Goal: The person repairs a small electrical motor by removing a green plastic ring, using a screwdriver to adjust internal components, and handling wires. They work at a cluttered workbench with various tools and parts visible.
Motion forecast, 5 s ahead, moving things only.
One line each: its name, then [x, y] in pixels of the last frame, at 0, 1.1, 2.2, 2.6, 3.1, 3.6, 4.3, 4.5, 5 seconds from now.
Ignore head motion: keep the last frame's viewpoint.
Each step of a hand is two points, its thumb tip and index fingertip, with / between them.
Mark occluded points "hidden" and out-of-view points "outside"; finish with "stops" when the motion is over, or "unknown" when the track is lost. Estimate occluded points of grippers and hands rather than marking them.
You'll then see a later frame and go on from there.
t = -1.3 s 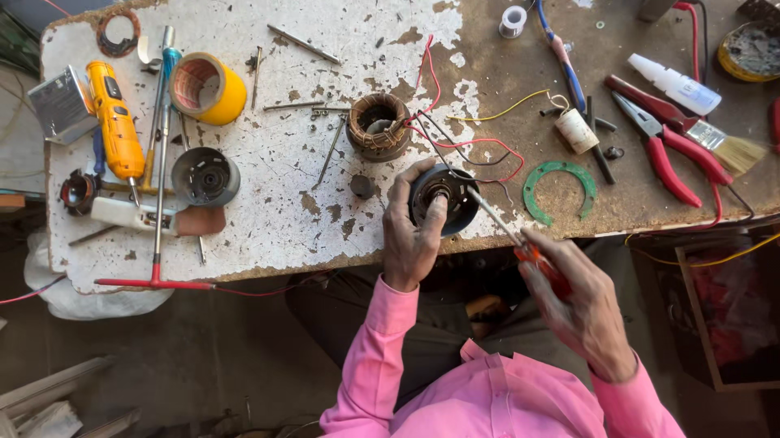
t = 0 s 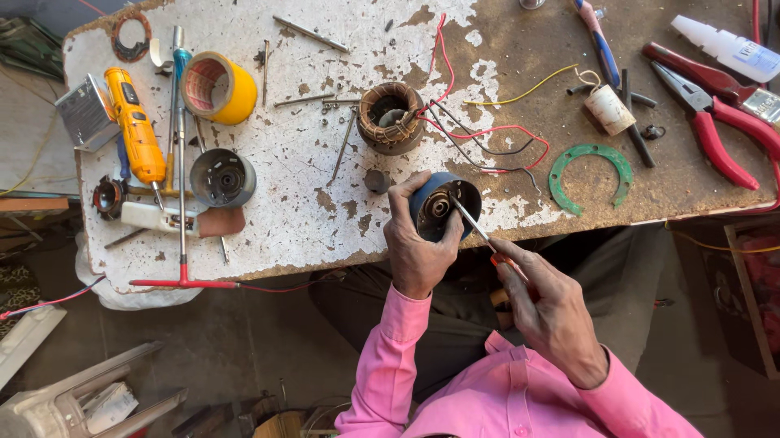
blue round motor end cover: [445, 207] [474, 190] [478, 189] [464, 194] [459, 196] [447, 198] [466, 192] stops
screwdriver with orange-red handle: [497, 257] [568, 213] [519, 177] [504, 181] [494, 181] [485, 185] [502, 181] stops
left hand: [459, 211]/[424, 177] [482, 181]/[468, 160] [496, 186]/[489, 174] [473, 194]/[466, 167] [470, 197]/[463, 172] [456, 196]/[443, 177] [479, 194]/[468, 175] [482, 192]/[469, 177] [485, 182]/[468, 172]
right hand: [502, 276]/[496, 241] [538, 230]/[560, 196] [501, 203]/[520, 169] [495, 209]/[510, 170] [489, 211]/[504, 169] [483, 217]/[497, 181] [493, 205]/[506, 172] stops

